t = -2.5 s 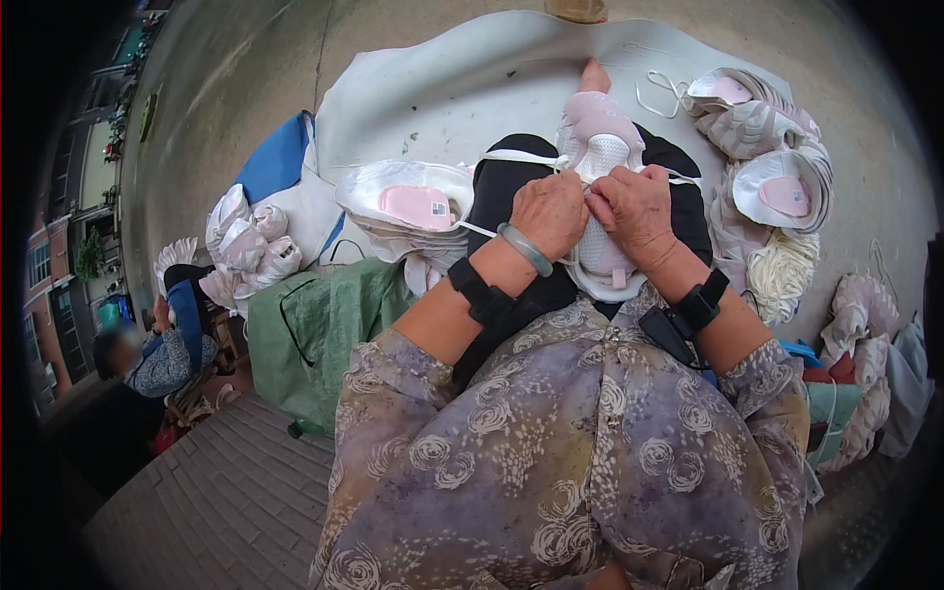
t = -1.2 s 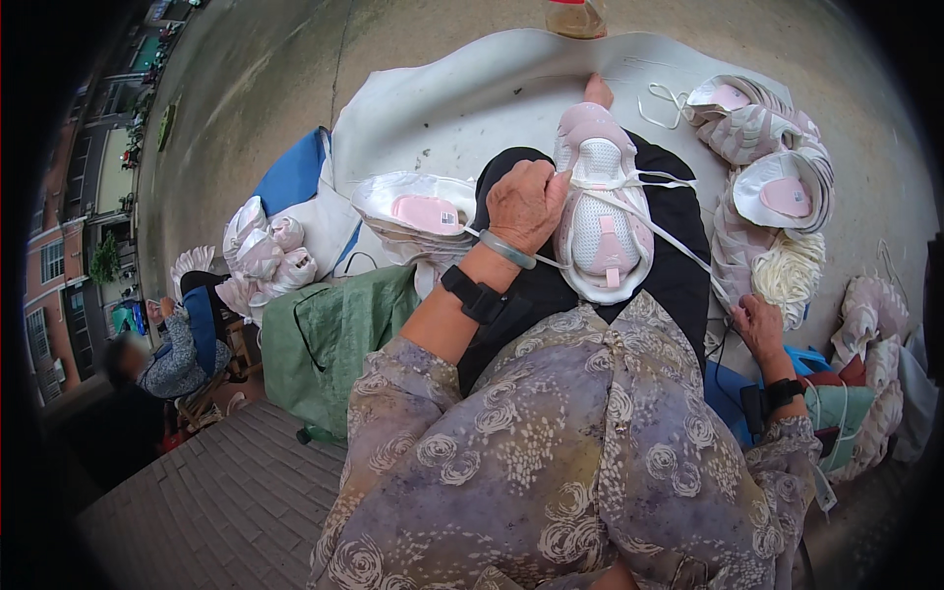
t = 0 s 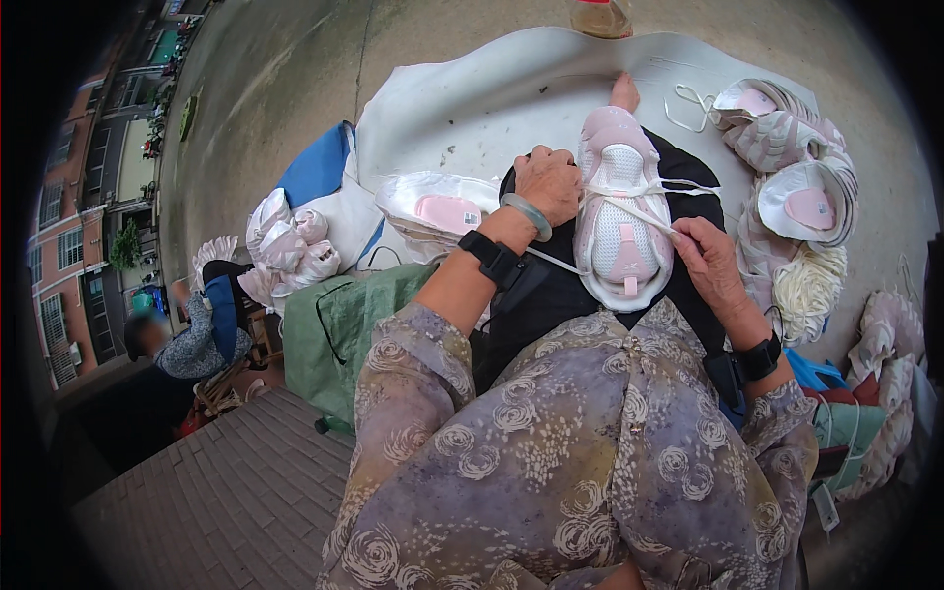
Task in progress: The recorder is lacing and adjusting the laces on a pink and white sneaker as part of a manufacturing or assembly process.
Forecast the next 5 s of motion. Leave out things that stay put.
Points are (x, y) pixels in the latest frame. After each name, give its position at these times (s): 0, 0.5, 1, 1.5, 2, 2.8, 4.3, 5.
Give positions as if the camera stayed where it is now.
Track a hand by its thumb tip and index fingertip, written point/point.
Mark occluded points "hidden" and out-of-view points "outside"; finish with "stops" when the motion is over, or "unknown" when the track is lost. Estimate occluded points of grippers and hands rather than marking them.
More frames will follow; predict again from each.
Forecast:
left hand: (576, 192)/(573, 190) (585, 153)/(594, 164) (596, 199)/(595, 189) (580, 194)/(584, 183) (603, 219)/(586, 217) (611, 211)/(596, 214) (608, 190)/(607, 187) (585, 173)/(590, 170)
right hand: (678, 237)/(677, 231) (676, 238)/(677, 235) (781, 341)/(788, 334) (719, 286)/(727, 281) (619, 221)/(630, 206) (625, 198)/(626, 194) (666, 243)/(684, 236) (660, 250)/(679, 260)

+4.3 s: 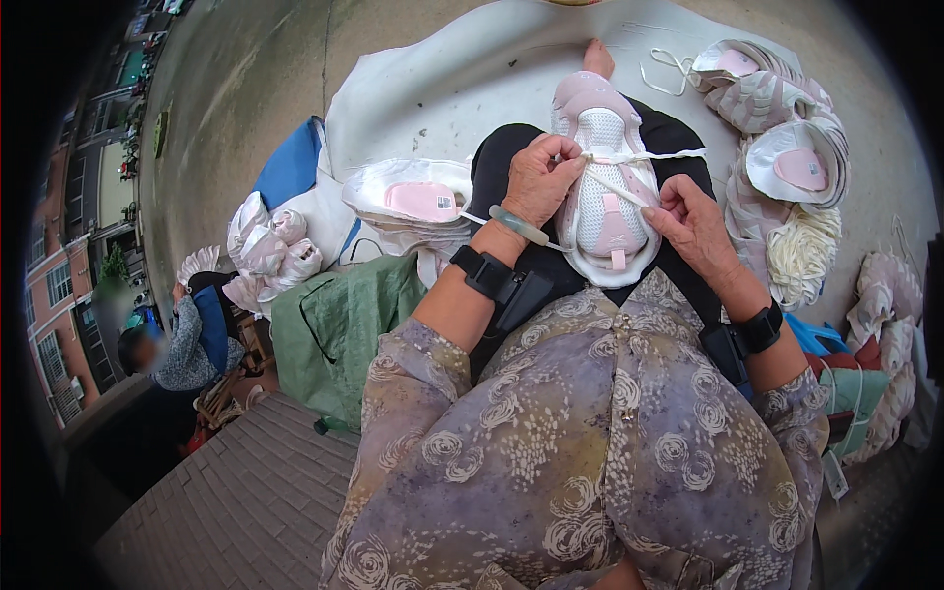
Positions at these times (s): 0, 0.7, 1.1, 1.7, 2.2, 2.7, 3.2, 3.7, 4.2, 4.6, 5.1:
left hand: (583, 162)/(581, 159) (556, 146)/(561, 142) (569, 159)/(571, 157) (567, 138)/(567, 150) (550, 140)/(561, 142) (565, 143)/(577, 134) (571, 181)/(567, 140) (573, 172)/(571, 143) (593, 172)/(592, 166) (597, 175)/(595, 171) (601, 180)/(587, 167)
right hand: (648, 213)/(668, 205) (643, 221)/(664, 230) (661, 216)/(650, 251) (654, 220)/(644, 197) (660, 239)/(645, 220) (695, 268)/(682, 252) (697, 267)/(683, 247) (635, 204)/(654, 185) (610, 192)/(628, 152) (634, 218)/(647, 170) (615, 192)/(632, 141)

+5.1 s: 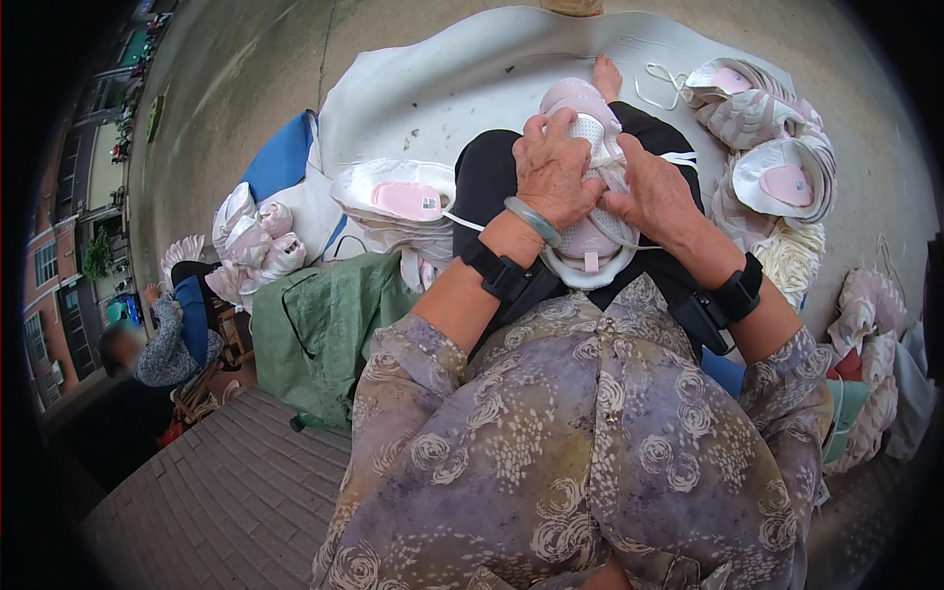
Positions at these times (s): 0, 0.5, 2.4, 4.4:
white shoelace: (602, 171) (617, 169) (592, 171) (602, 202)
left hand: (590, 186)/(577, 172) (603, 182)/(594, 165) (209, 303)/(245, 321) (494, 125)/(510, 117)
right hand: (603, 198)/(623, 149) (624, 190)/(629, 172) (658, 129)/(648, 119) (791, 146)/(757, 127)

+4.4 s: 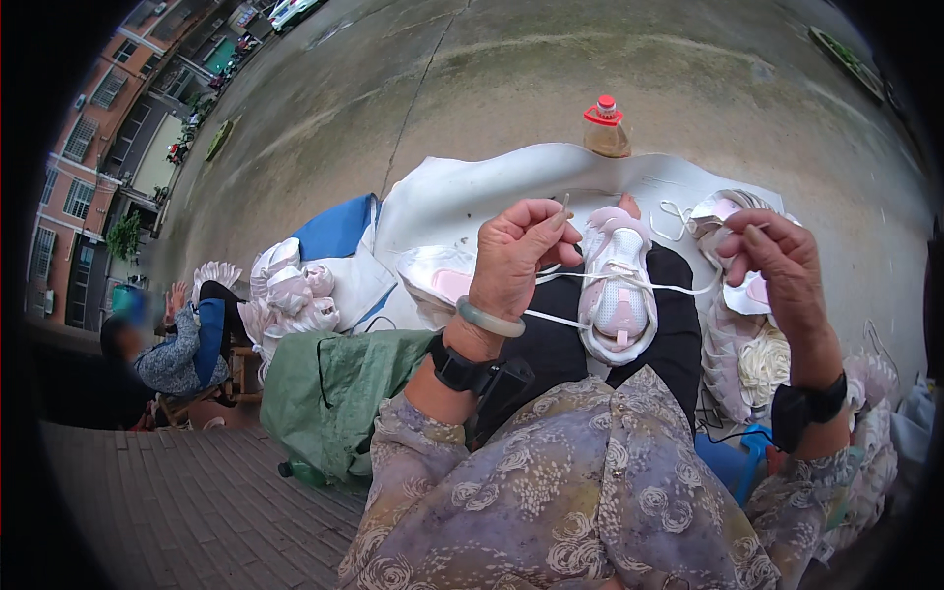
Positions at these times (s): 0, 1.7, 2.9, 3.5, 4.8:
white shoelace: (615, 276) (690, 288) (634, 279) (634, 274) (665, 260)
left hand: (556, 215)/(565, 213) (668, 308)/(660, 325) (660, 365)/(640, 381) (666, 386)/(645, 383) (640, 384)/(655, 379)

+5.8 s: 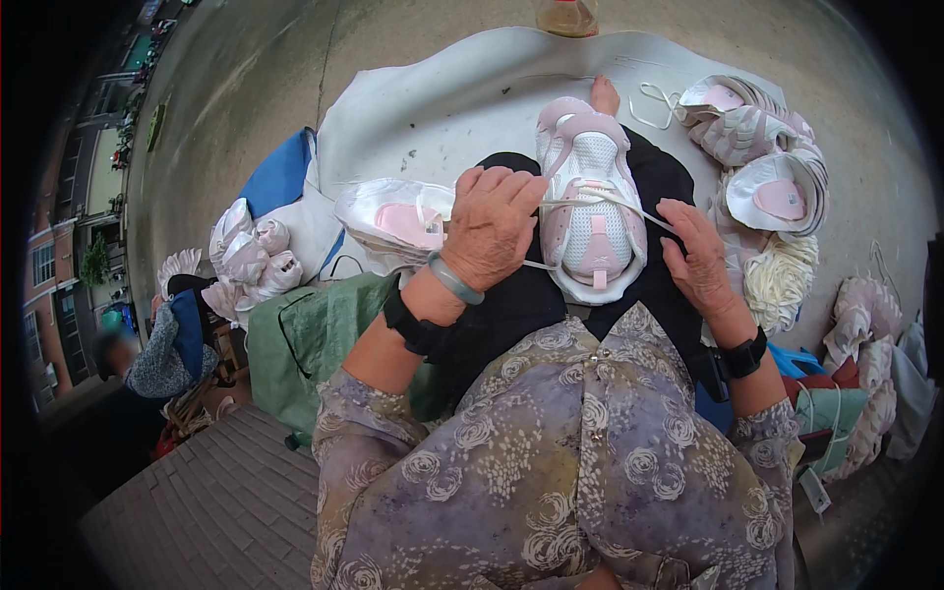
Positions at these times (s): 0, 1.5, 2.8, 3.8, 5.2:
left hand: (525, 215)/(538, 181) (333, 187)/(345, 210) (543, 216)/(540, 232) (557, 194)/(554, 191) (589, 232)/(572, 184)
right hand: (676, 240)/(668, 209) (764, 243)/(756, 255) (635, 196)/(636, 192) (605, 234)/(595, 209) (604, 218)/(597, 199)

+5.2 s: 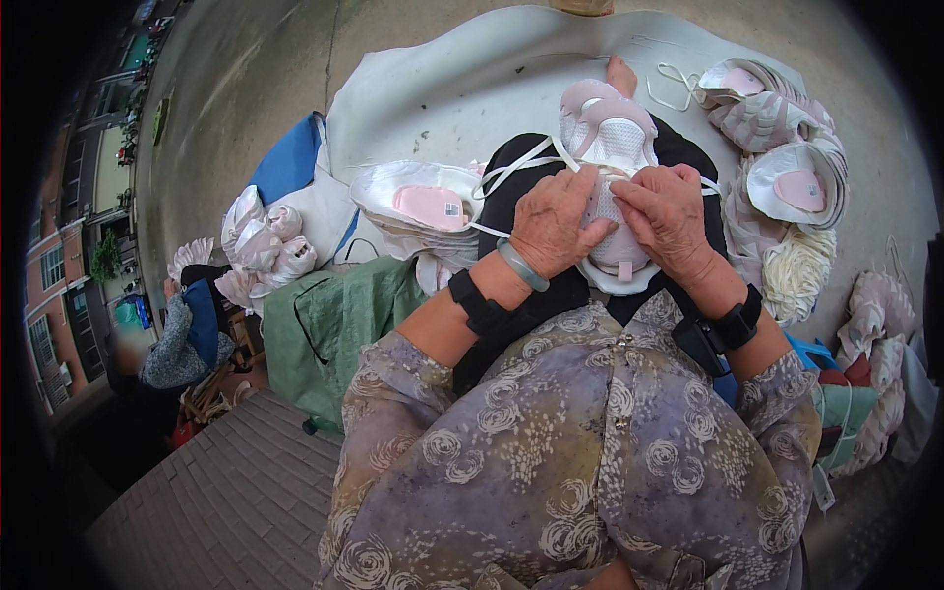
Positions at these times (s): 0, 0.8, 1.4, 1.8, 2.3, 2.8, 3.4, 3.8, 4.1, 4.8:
white shoelace: (606, 176) (594, 167) (619, 178) (612, 176) (605, 175) (605, 175) (607, 174) (618, 174) (636, 169) (634, 186)
left hand: (610, 221)/(593, 171) (582, 199)/(593, 173) (590, 205)/(588, 182) (561, 172)/(570, 150) (539, 165)/(539, 138) (542, 179)/(545, 146) (563, 198)/(573, 155) (586, 185)/(586, 170) (611, 185)/(607, 179) (624, 199)/(616, 189)
right hand: (625, 207)/(619, 188) (597, 194)/(604, 192) (784, 308)/(785, 315) (726, 254)/(732, 232) (657, 226)/(658, 213) (664, 226)/(665, 220) (795, 297)/(800, 286) (681, 248)/(693, 213) (623, 218)/(631, 171) (645, 209)/(635, 183)

